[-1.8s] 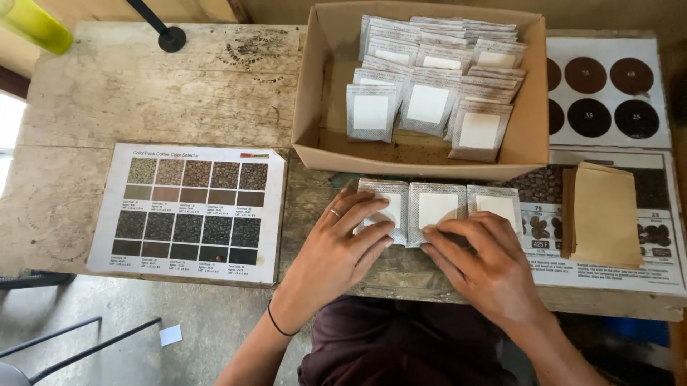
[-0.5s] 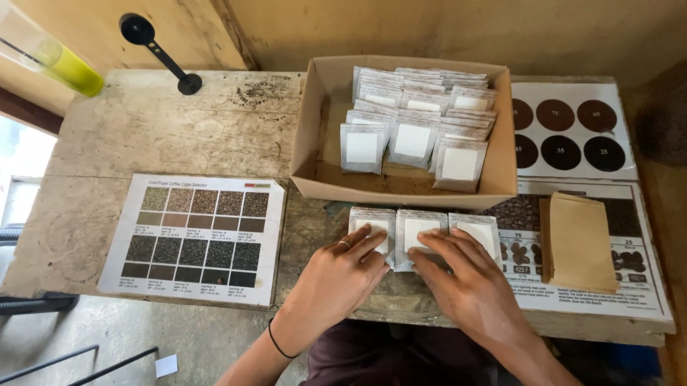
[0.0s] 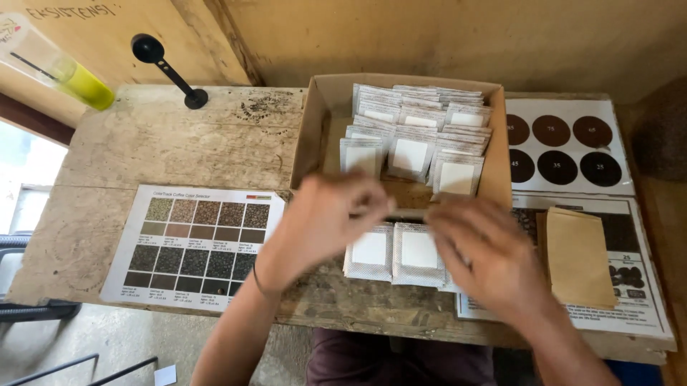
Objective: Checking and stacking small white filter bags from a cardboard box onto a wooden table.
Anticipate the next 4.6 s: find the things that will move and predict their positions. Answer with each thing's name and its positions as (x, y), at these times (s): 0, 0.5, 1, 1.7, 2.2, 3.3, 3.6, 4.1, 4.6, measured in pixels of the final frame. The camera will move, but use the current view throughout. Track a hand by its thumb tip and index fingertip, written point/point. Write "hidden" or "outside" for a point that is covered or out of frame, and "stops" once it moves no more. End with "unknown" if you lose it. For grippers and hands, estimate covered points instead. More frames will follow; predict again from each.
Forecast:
white filter bag: (361, 159) (366, 163) (365, 169) (445, 118) (450, 129) (440, 142) (443, 138) stops
left hand: (388, 199)/(385, 206) (356, 174)/(352, 135) (352, 154)/(350, 158) (411, 130)/(406, 121) (446, 123)/(430, 116) (452, 111)/(453, 119) (445, 113)/(452, 114) (447, 104)/(451, 113) (436, 102)/(435, 117)
right hand: (435, 230)/(428, 218) (428, 129)/(419, 128) (430, 132)/(418, 130) (460, 129)/(466, 103) (464, 121)/(464, 95) (454, 119)/(454, 103) (459, 115)/(462, 98) (455, 111)/(454, 106) (456, 102)/(455, 113)

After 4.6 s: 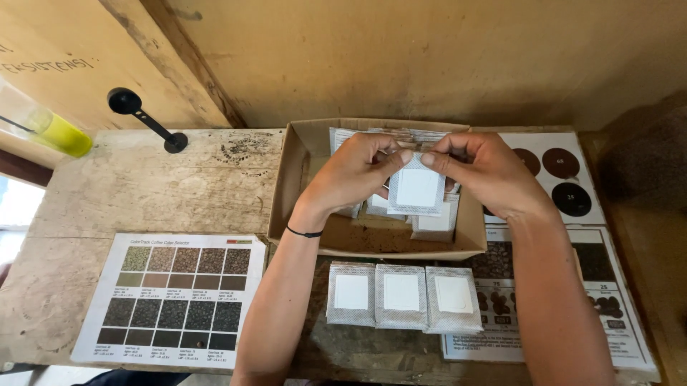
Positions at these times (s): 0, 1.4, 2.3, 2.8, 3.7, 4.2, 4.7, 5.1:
white filter bag: (416, 186) (427, 158) (409, 174) (404, 164) (410, 163) (408, 170) (425, 173) (387, 249)
left hand: (405, 157)/(406, 168) (425, 196)/(427, 151) (390, 172)/(378, 178) (393, 162)/(387, 145) (397, 160)/(391, 166) (386, 170)/(381, 171) (404, 186)/(399, 181) (362, 252)/(361, 240)
right hand: (424, 156)/(424, 165) (435, 153)/(437, 128) (413, 172)/(420, 169) (416, 172)/(415, 144) (420, 162)/(421, 153) (420, 182)/(425, 165) (422, 191)/(435, 179) (399, 264)/(408, 233)

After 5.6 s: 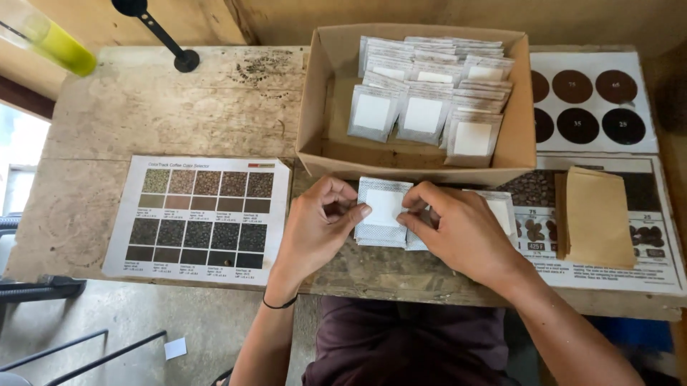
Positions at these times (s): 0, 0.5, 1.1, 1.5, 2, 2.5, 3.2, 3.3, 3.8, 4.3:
white filter bag: (371, 113) (371, 113) (371, 113) (371, 113) (371, 113) (371, 113) (375, 117) (374, 114) (451, 67) (482, 68)
left hand: (368, 207)/(354, 198) (366, 204)/(355, 197) (395, 237)/(385, 213) (399, 243)/(391, 221) (402, 243)/(389, 229) (419, 233)/(413, 220) (351, 108)/(351, 91) (351, 106)/(351, 99) (423, 64)/(419, 66) (453, 69)/(441, 52)
right hand: (408, 219)/(407, 208) (422, 224)/(421, 221) (433, 239)/(426, 221) (438, 241)/(427, 229) (438, 242)/(426, 230) (432, 239)/(419, 228) (453, 68)/(442, 56) (455, 70)/(443, 59) (458, 86)/(450, 75) (501, 49)/(487, 18)

